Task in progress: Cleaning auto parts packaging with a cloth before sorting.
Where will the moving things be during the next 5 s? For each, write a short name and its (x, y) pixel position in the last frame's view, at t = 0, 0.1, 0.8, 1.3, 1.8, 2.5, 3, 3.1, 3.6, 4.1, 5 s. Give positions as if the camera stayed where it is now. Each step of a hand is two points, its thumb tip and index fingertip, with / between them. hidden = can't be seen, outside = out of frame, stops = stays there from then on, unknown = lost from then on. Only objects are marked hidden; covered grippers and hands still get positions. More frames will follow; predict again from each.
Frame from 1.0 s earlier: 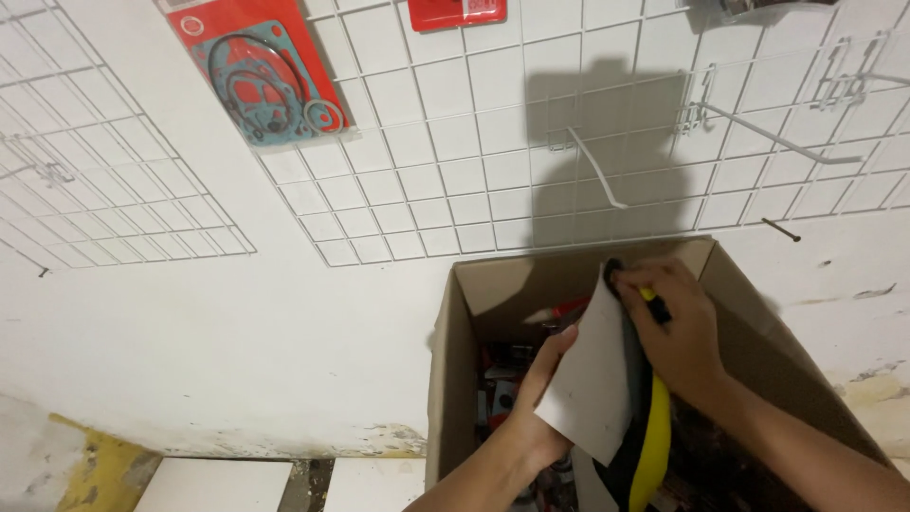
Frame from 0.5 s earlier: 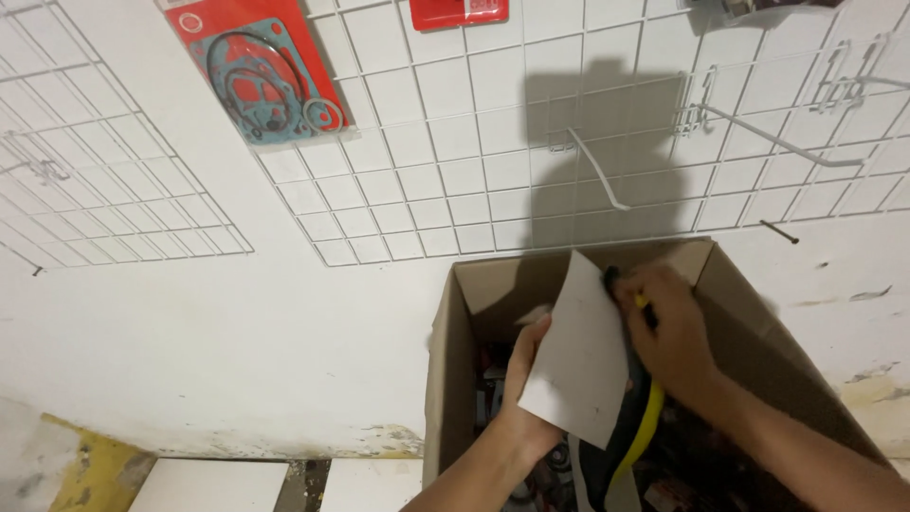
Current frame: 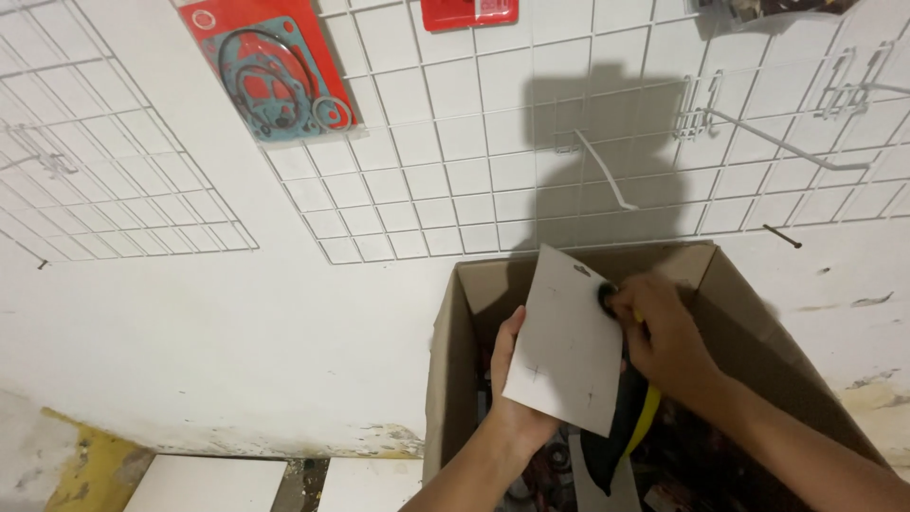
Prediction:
blister card of black oil seals: (567, 344) (556, 332) (569, 331) (555, 311) (575, 318) (601, 344) (607, 357) (610, 360) (616, 369) (608, 371) (607, 371)
dark gray and yellow cloth: (627, 395) (615, 410) (571, 441) (623, 427) (637, 378) (639, 395) (656, 401) (649, 416) (651, 419) (655, 418) (660, 413)
left hand: (517, 314)/(568, 306) (508, 311)/(552, 297) (550, 326)/(529, 279) (513, 306)/(541, 297) (543, 320)/(548, 294) (566, 331)/(573, 307) (584, 352)/(584, 307) (586, 361)/(587, 307) (588, 370)/(598, 321) (589, 361)/(583, 310) (593, 364)/(583, 317)
right hand: (629, 322)/(618, 308) (621, 356)/(594, 345) (538, 441)/(556, 390) (627, 361)/(642, 323) (619, 321)/(638, 290) (633, 316)/(610, 296) (631, 313)/(615, 298) (606, 336)/(586, 322) (602, 343)/(584, 319) (606, 337)/(598, 324) (623, 327)/(598, 311)

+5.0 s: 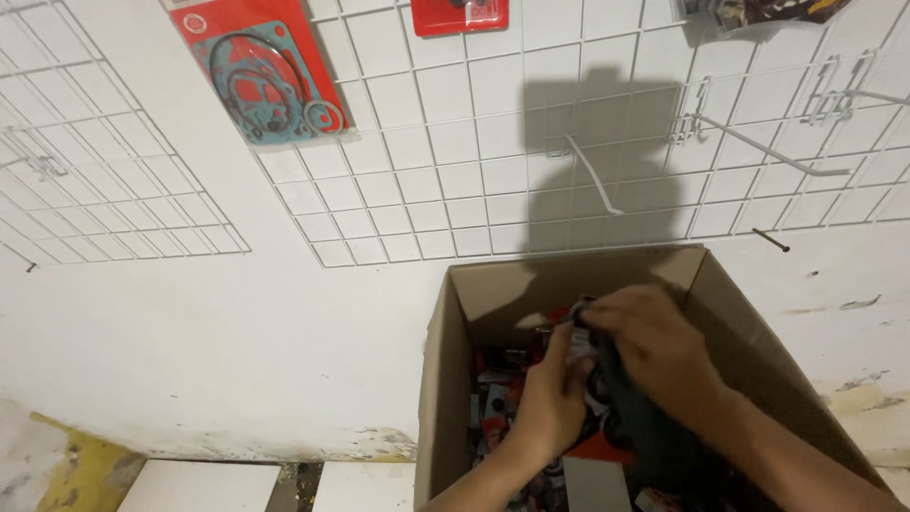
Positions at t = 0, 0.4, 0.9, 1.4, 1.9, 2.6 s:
blister card of black oil seals: (599, 378) (583, 353) (569, 343) (566, 342) (586, 359) (585, 358)
left hand: (585, 371)/(575, 324) (550, 342)/(550, 301) (540, 336)/(535, 299) (539, 333)/(532, 299) (556, 343)/(548, 311) (543, 332)/(564, 304)
right hand: (615, 334)/(590, 318) (645, 303)/(624, 291) (622, 333)/(599, 318) (618, 344)/(596, 326) (607, 345)/(590, 328) (584, 362)/(565, 336)

